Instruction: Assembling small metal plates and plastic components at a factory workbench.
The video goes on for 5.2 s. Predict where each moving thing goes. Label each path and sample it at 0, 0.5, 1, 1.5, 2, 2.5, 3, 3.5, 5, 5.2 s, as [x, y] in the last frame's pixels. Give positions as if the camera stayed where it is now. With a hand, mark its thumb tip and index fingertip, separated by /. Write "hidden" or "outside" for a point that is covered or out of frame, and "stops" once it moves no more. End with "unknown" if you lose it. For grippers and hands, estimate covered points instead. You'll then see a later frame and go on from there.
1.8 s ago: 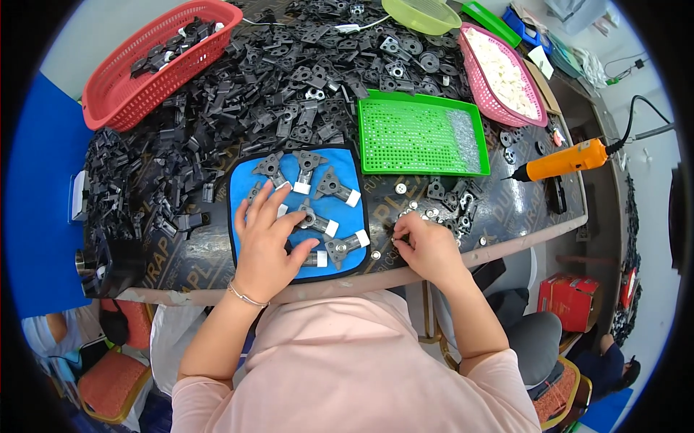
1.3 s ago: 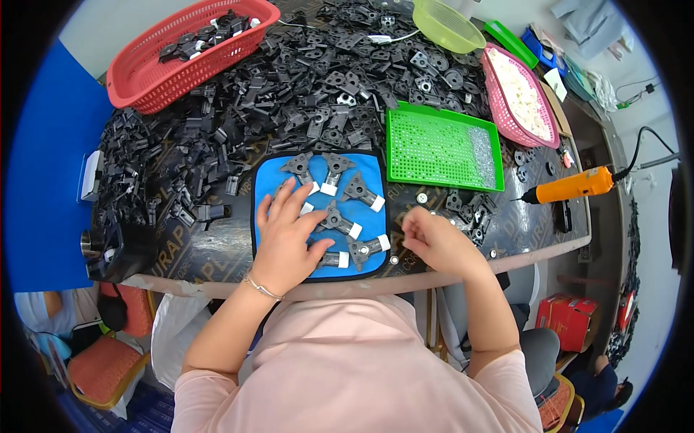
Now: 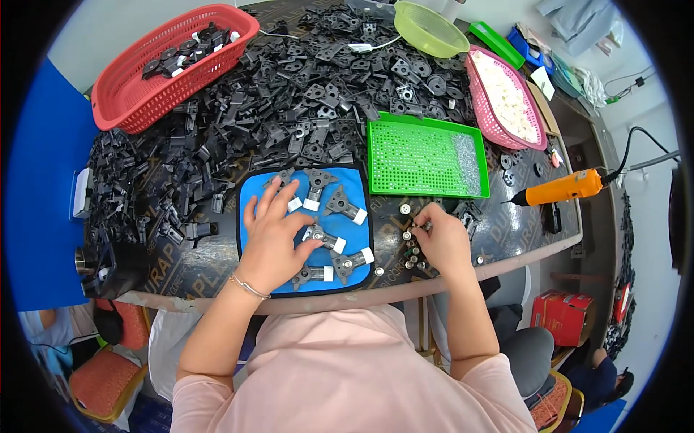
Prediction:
small round metal washer: [414, 225] [407, 236] [409, 234] [363, 212] [337, 202] stops
right hand: [417, 228]/[425, 219] [413, 234]/[417, 228] [413, 234]/[419, 228] [367, 210]/[375, 203] [347, 196]/[349, 182] [383, 199]/[391, 187] [426, 240]/[434, 231] [423, 235]/[431, 226] [436, 236]/[442, 226] [435, 237]/[444, 227]

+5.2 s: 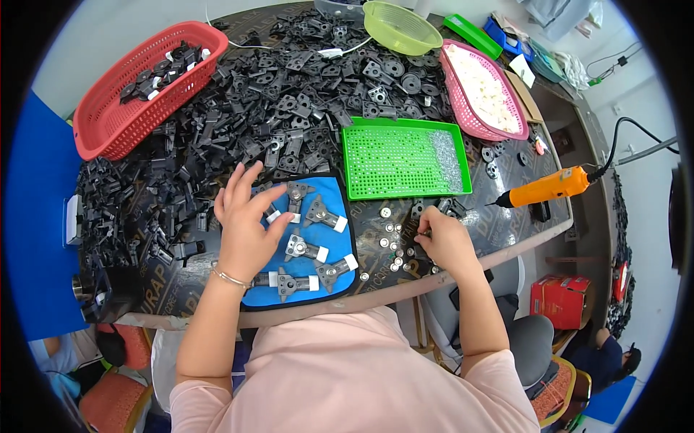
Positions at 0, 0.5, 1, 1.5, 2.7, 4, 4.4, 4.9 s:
small stack of round metal washers: [420, 236] [335, 249] [230, 248] [207, 254] [207, 253] [215, 248] [224, 252] [227, 261]
left hand: [285, 221]/[283, 192] [321, 248]/[326, 241] [225, 250]/[224, 251] [204, 255]/[198, 255] [202, 254]/[199, 254] [211, 253]/[207, 249] [218, 256]/[217, 253] [221, 263]/[220, 262]
right hand: [420, 237]/[428, 226] [339, 252]/[349, 244] [288, 226]/[285, 219] [268, 234]/[260, 232] [264, 232]/[260, 218] [279, 192]/[278, 175] [251, 226]/[256, 209] [235, 265]/[243, 252]

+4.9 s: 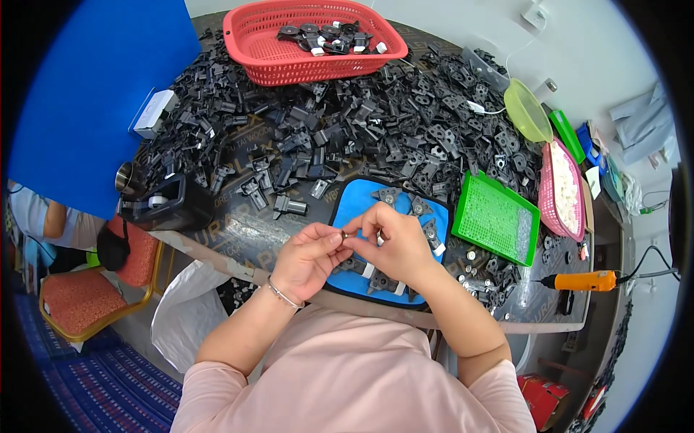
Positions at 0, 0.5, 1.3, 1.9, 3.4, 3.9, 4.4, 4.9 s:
small stack of round metal washers: [344, 235] [343, 239] [320, 226] [345, 235] [379, 245] [442, 302] hidden hidden
left hand: [334, 234]/[334, 232] [334, 238]/[334, 235] [314, 225]/[312, 221] [336, 234]/[336, 231] [379, 247]/[377, 241] [437, 306]/[436, 297] [433, 304]/[440, 292] [428, 305]/[434, 293]
right hand: [350, 242]/[371, 234] [351, 243]/[370, 238] [355, 256]/[361, 242] [352, 246]/[375, 237] [405, 267]/[413, 245] [445, 306]/[453, 298] [478, 309]/[488, 291] [487, 302]/[497, 288]

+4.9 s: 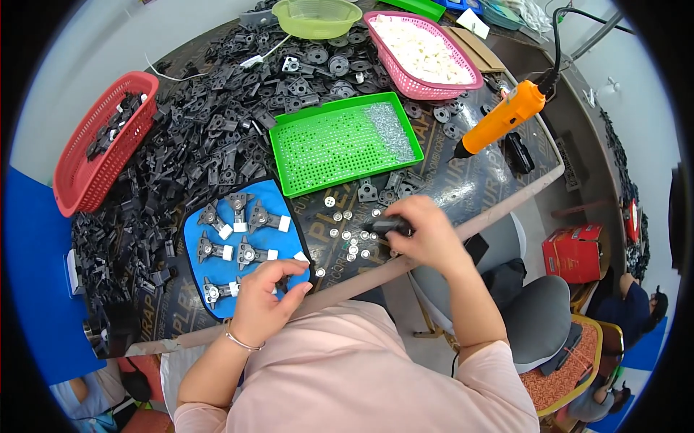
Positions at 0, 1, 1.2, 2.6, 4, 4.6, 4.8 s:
black plastic bracket: [389, 225] [442, 197] stops
left hand: [307, 288]/[302, 273] [318, 271]/[317, 261] [321, 276]/[318, 263] [203, 319]/[189, 313] [108, 333]/[110, 336] [108, 323]/[96, 324] [106, 321]/[96, 322]
right hand: [399, 232]/[397, 210] [377, 259]/[378, 234] [367, 262]/[370, 237] [336, 87]/[331, 45] [356, 187]/[351, 163] [375, 213]/[376, 198] [380, 217]/[383, 204]

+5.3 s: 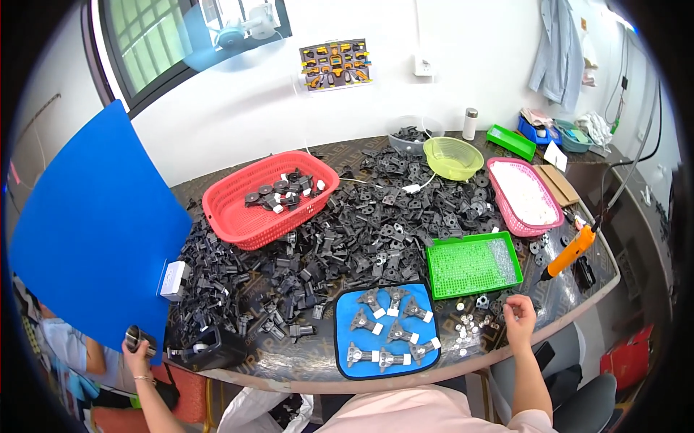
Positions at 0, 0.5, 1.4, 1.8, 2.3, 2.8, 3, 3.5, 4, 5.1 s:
stainless steel mug: [139, 341] [159, 356] [412, 418] [425, 408] [427, 412] [429, 408] [429, 408] [413, 405] [410, 408] [416, 405]
left hand: [145, 344]/[130, 334] [204, 361]/[175, 314] outside/[373, 427] outside outside outside outside outside outside outside
right hand: [503, 309]/[506, 304] [526, 294]/[529, 290] [524, 293]/[526, 290] stops

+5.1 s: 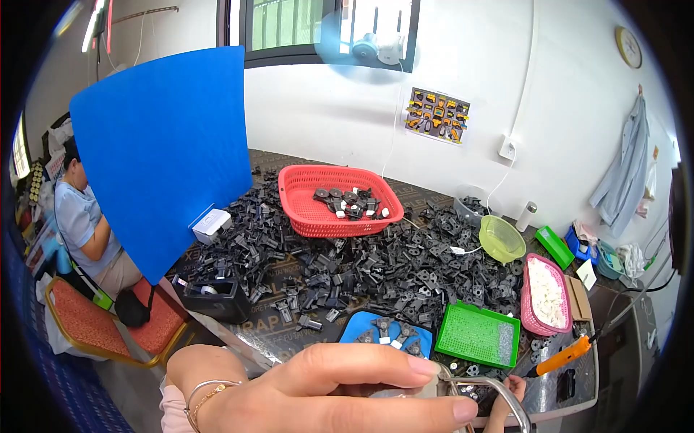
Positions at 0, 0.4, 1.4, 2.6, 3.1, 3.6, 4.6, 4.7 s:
stainless steel mug: [425, 394] [423, 391] [389, 343] [410, 351] [409, 360] [411, 352] [398, 358] [397, 360]
left hand: outside outside [386, 395]/[394, 302] [410, 386]/[414, 324] [408, 399]/[414, 328] [405, 393]/[417, 323] [391, 399]/[399, 331] [390, 401]/[398, 332]

